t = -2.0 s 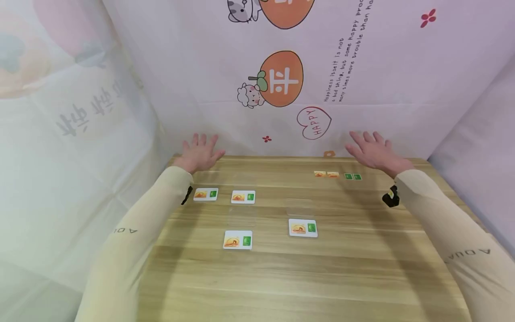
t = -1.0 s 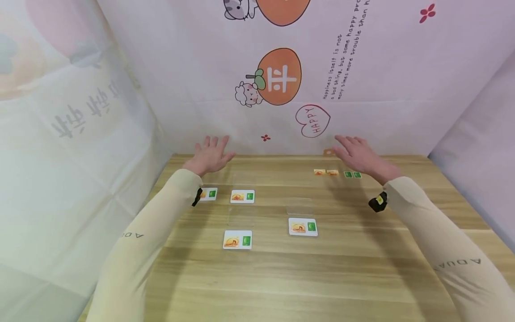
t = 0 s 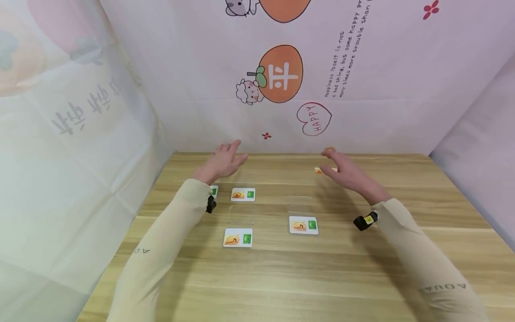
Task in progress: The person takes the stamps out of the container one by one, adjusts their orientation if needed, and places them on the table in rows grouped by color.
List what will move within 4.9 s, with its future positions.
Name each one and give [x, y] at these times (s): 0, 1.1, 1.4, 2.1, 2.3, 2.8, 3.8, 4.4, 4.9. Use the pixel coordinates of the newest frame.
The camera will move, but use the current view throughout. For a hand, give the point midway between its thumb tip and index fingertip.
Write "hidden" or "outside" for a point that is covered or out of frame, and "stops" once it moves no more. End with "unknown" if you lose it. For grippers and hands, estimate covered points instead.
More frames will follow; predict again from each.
left hand: [248, 148] [276, 170] [287, 184] [294, 205] [294, 211] [296, 221] stops
right hand: [326, 160] [318, 189] [316, 195] [308, 208] [309, 212] [307, 221] stops

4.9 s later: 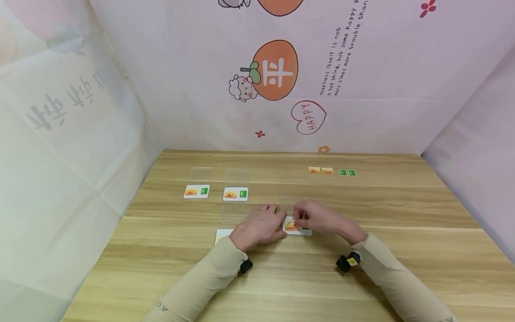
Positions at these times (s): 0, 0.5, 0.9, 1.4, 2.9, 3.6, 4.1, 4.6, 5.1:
orange-yellow stamp: [292, 224] [294, 220] [296, 217] [300, 213] [301, 192] [302, 185] [303, 183] [304, 180] [304, 178]
right hand: [301, 223] [303, 220] [307, 218] [311, 213] [310, 190] [310, 184] [311, 181] [312, 178] [312, 175]

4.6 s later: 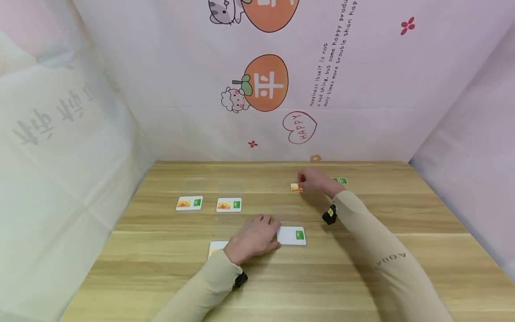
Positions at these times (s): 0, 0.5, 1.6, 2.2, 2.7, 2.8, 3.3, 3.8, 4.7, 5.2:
orange-yellow stamp: [296, 188] [297, 186] [297, 181] [295, 178] stops
right hand: [305, 186] [304, 183] [306, 178] [303, 175] [302, 176] [302, 176] [302, 176] [301, 173] [297, 182] [299, 185]

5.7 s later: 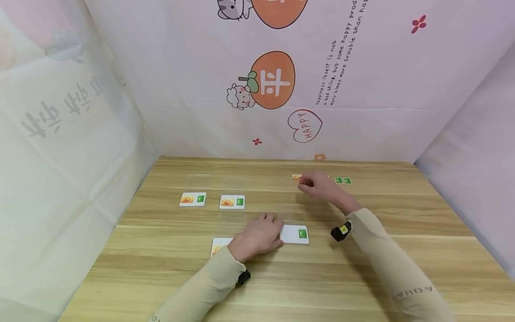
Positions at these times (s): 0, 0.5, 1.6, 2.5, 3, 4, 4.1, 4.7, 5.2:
right hand: [304, 188] [303, 192] [306, 208] [311, 225] [306, 231] stops

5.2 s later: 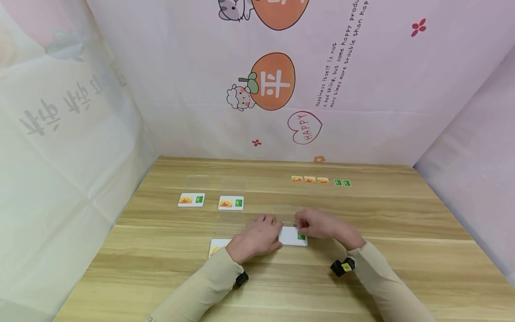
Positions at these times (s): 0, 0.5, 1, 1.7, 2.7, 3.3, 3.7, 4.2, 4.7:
green stamp: [301, 235] [300, 231] [302, 226] [305, 219] [317, 210] [324, 206] [327, 205] [332, 206] [340, 205]
right hand: [305, 232] [305, 228] [306, 223] [311, 218] [324, 207] [330, 204] [333, 203] [339, 202] [345, 202]

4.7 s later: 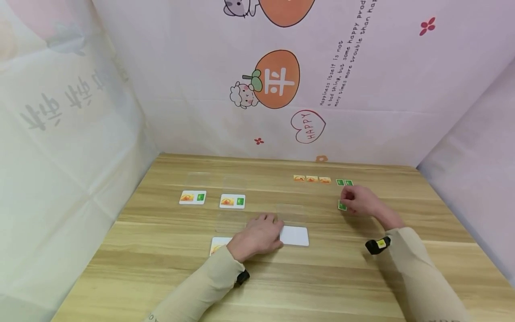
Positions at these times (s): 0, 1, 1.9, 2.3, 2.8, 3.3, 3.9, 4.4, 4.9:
green stamp: [342, 206] [353, 200] [355, 191] [355, 188] [357, 187] [357, 187] stops
right hand: [347, 202] [356, 197] [359, 188] [359, 186] [362, 185] stops

